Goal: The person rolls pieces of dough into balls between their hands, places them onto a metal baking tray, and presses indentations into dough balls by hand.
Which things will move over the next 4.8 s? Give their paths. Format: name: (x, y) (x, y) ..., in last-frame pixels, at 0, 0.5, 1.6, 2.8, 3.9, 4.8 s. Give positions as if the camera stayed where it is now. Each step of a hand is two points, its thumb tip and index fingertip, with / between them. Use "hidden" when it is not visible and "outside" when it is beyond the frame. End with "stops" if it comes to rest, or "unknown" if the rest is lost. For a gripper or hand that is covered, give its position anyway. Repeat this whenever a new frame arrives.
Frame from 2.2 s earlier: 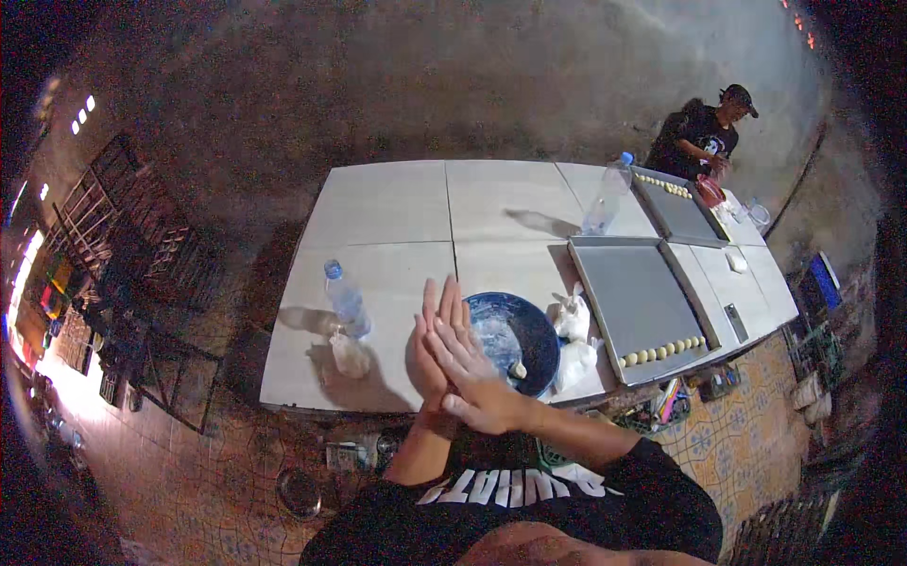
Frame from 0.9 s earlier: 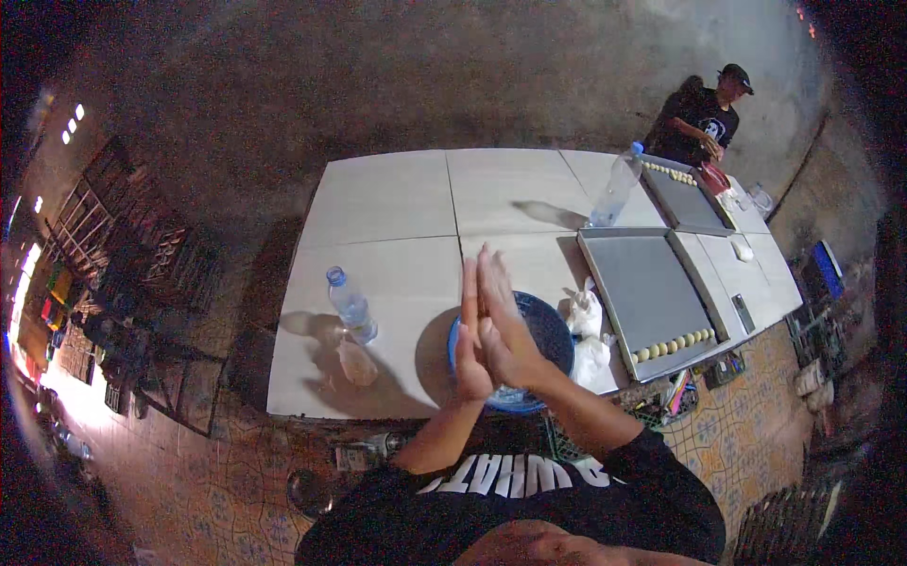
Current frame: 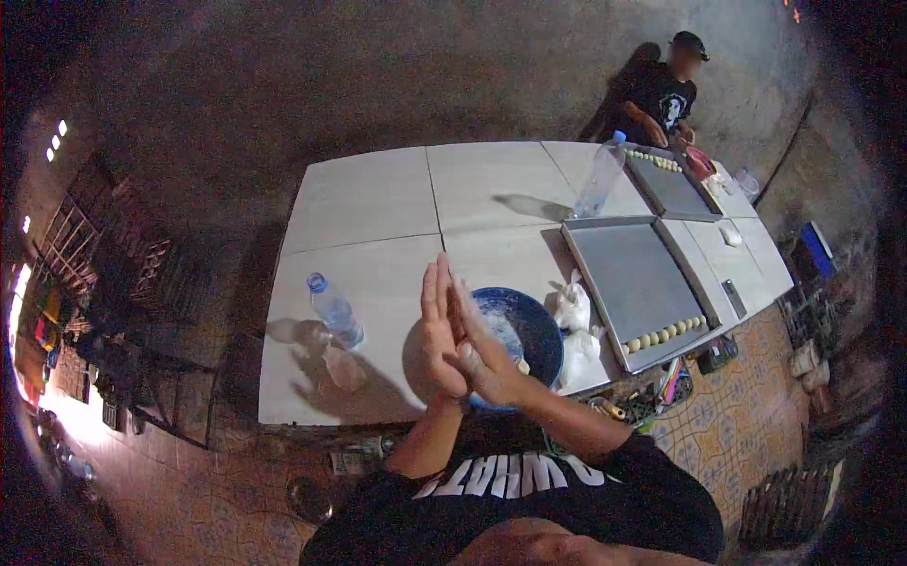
left hand: (447, 321)/(437, 266) (440, 333)/(448, 274) (405, 309)/(438, 260) (404, 311)/(433, 271) (398, 306)/(437, 268) (388, 300)/(411, 260)
right hand: (463, 347)/(466, 280) (445, 362)/(451, 281) (445, 365)/(439, 295) (427, 364)/(431, 294) (424, 381)/(417, 320) (443, 390)/(438, 325)

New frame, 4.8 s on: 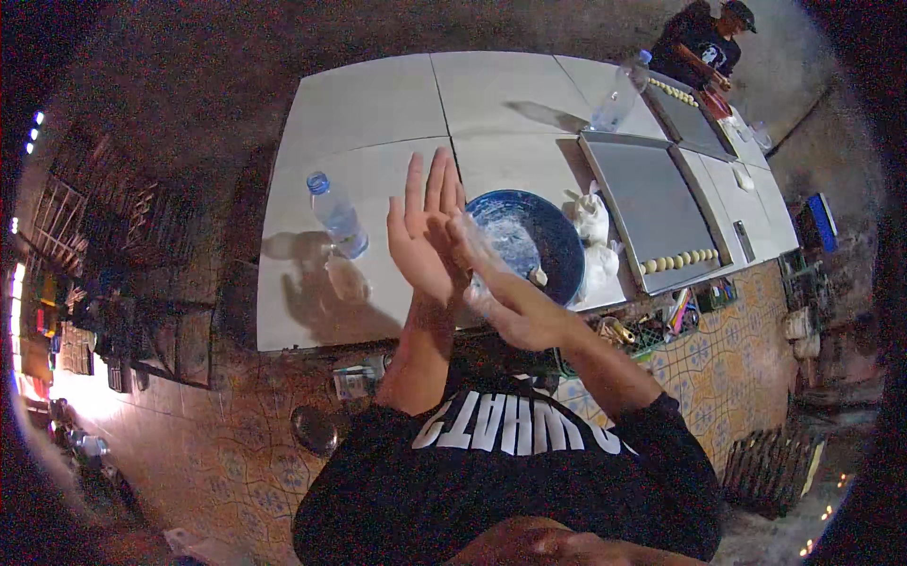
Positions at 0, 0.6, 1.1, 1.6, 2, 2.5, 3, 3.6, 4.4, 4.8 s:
left hand: (397, 196)/(423, 153) (419, 233)/(447, 192) (452, 195)/(469, 167) (440, 192)/(474, 160) (458, 191)/(503, 166) (440, 187)/(490, 158) (449, 194)/(505, 166) (455, 197)/(505, 174) (436, 202)/(486, 169) (449, 194)/(504, 165)
right hand: (466, 297)/(458, 222) (453, 235)/(460, 152) (455, 212)/(455, 142) (435, 237)/(436, 172) (436, 262)/(419, 189) (438, 270)/(428, 197) (427, 262)/(429, 187) (431, 252)/(437, 182) (421, 268)/(427, 190) (422, 270)/(427, 183)

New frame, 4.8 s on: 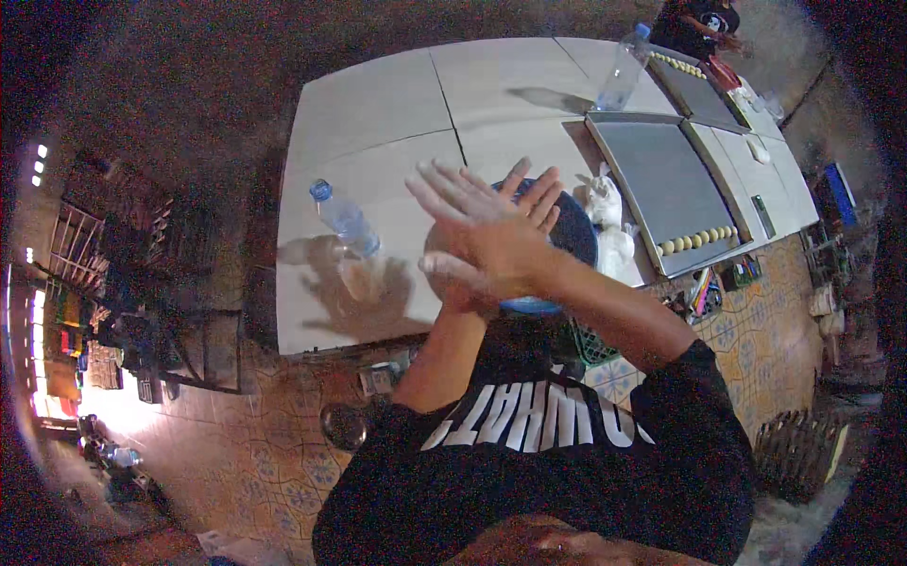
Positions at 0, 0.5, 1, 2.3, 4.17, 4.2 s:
left hand: (450, 188)/(504, 153) (437, 186)/(495, 154) (453, 183)/(513, 151) (528, 193)/(579, 168) (607, 208)/(636, 190) (612, 210)/(633, 192)
right hand: (428, 266)/(427, 178) (443, 302)/(424, 226) (445, 248)/(443, 163) (529, 292)/(511, 212) (646, 295)/(633, 238) (647, 283)/(636, 230)

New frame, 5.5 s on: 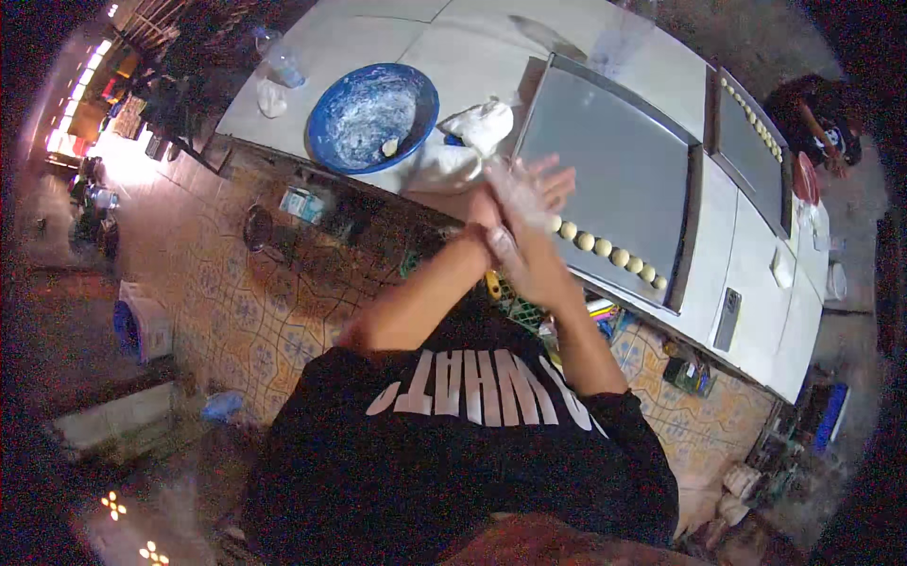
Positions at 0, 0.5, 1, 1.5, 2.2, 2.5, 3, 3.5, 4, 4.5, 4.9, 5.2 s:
pale dough ball: hidden hidden hidden (560, 197) (523, 186) stops
pale dough piece: (390, 147) (390, 147) (390, 147) (390, 147) (390, 147) (390, 147) (390, 147) (397, 149) (403, 150) (391, 138) (315, 106) hidden
left hand: (498, 155)/(551, 153) (555, 217)/(554, 182) (575, 226)/(561, 168) (497, 200)/(490, 171) (472, 215)/(465, 188) (472, 222)/(466, 197) (463, 227)/(460, 204) (395, 162)/(397, 148) (401, 156)/(415, 140) (383, 139)/(405, 127) (312, 111)/(340, 64) (288, 95)/(328, 47)
right hand: (491, 228)/(497, 172) (563, 205)/(517, 188) (575, 192)/(530, 171) (548, 204)/(549, 186) (524, 187)/(522, 173) (523, 191)/(524, 178) (524, 194)/(524, 176) (596, 202)/(597, 193) (593, 211)/(596, 205) (444, 132)/(459, 124) (306, 100)/(335, 78) (292, 96)/(343, 58)

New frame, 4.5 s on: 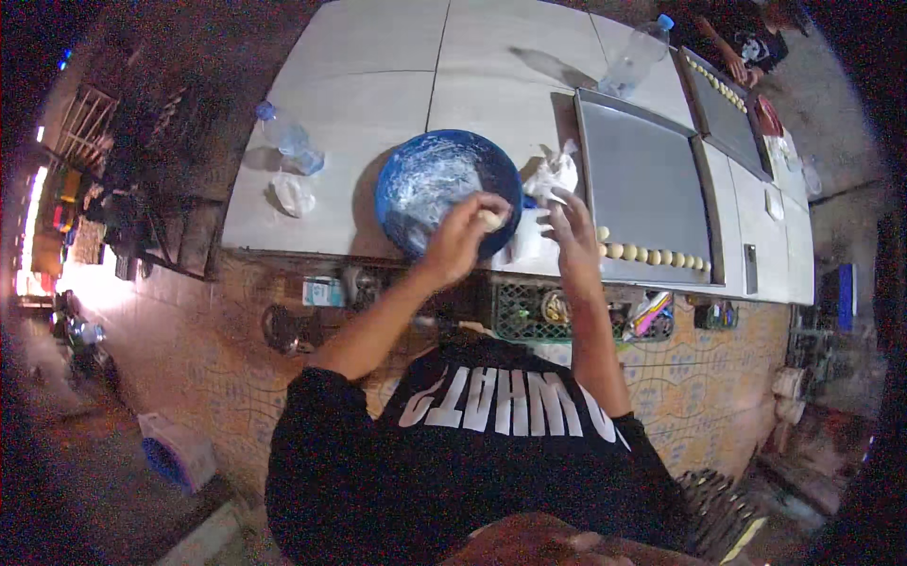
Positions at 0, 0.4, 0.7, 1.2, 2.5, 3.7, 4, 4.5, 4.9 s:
pale dough piece: (489, 219) (416, 208) hidden hidden hidden (459, 176) (445, 173) (434, 168) hidden
left hand: (488, 224)/(505, 206) (440, 220)/(439, 151) (435, 212)/(434, 133) (466, 188)/(458, 97) (602, 230)/(564, 137) (458, 190)/(472, 169) (441, 181)/(463, 158) (425, 174)/(437, 150) (458, 188)/(473, 145)
right hand: (557, 209)/(555, 192) (444, 211)/(427, 167) (443, 212)/(447, 144) (527, 173)/(498, 112) (607, 171)/(568, 119) (478, 161)/(463, 152) (473, 159)/(465, 150) (444, 179)/(440, 164) (488, 147)/(486, 125)

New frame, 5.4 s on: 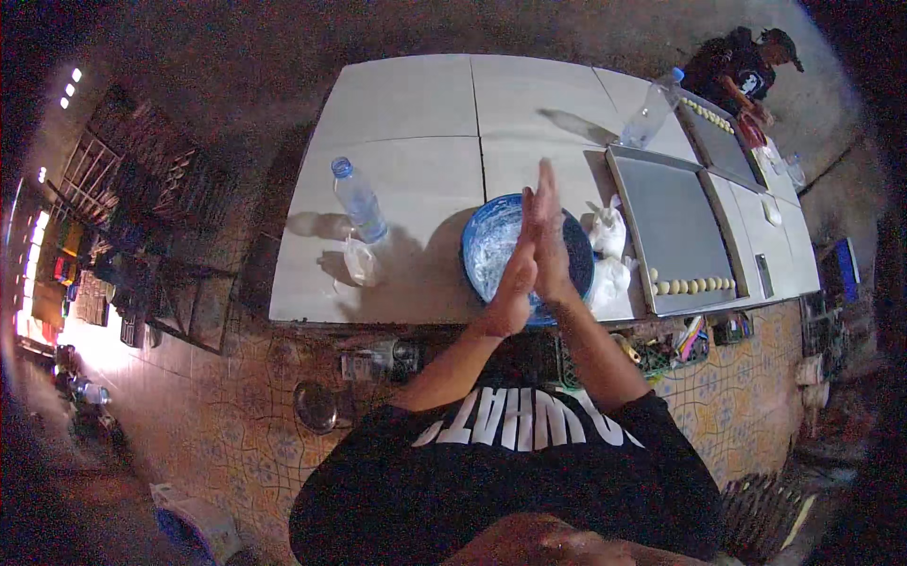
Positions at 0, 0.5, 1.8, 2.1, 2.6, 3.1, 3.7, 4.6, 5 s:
left hand: (528, 258)/(533, 197) (508, 234)/(517, 187) (541, 250)/(542, 201) (551, 264)/(549, 206) (489, 245)/(497, 183) (491, 241)/(493, 183) (483, 243)/(497, 173) (433, 225)/(456, 154) (444, 209)/(502, 172)
right hand: (537, 225)/(542, 177) (523, 236)/(515, 200) (538, 232)/(536, 194) (558, 220)/(548, 183) (519, 260)/(515, 204) (527, 243)/(522, 178) (531, 246)/(515, 184) (492, 281)/(490, 179) (467, 308)/(446, 225)

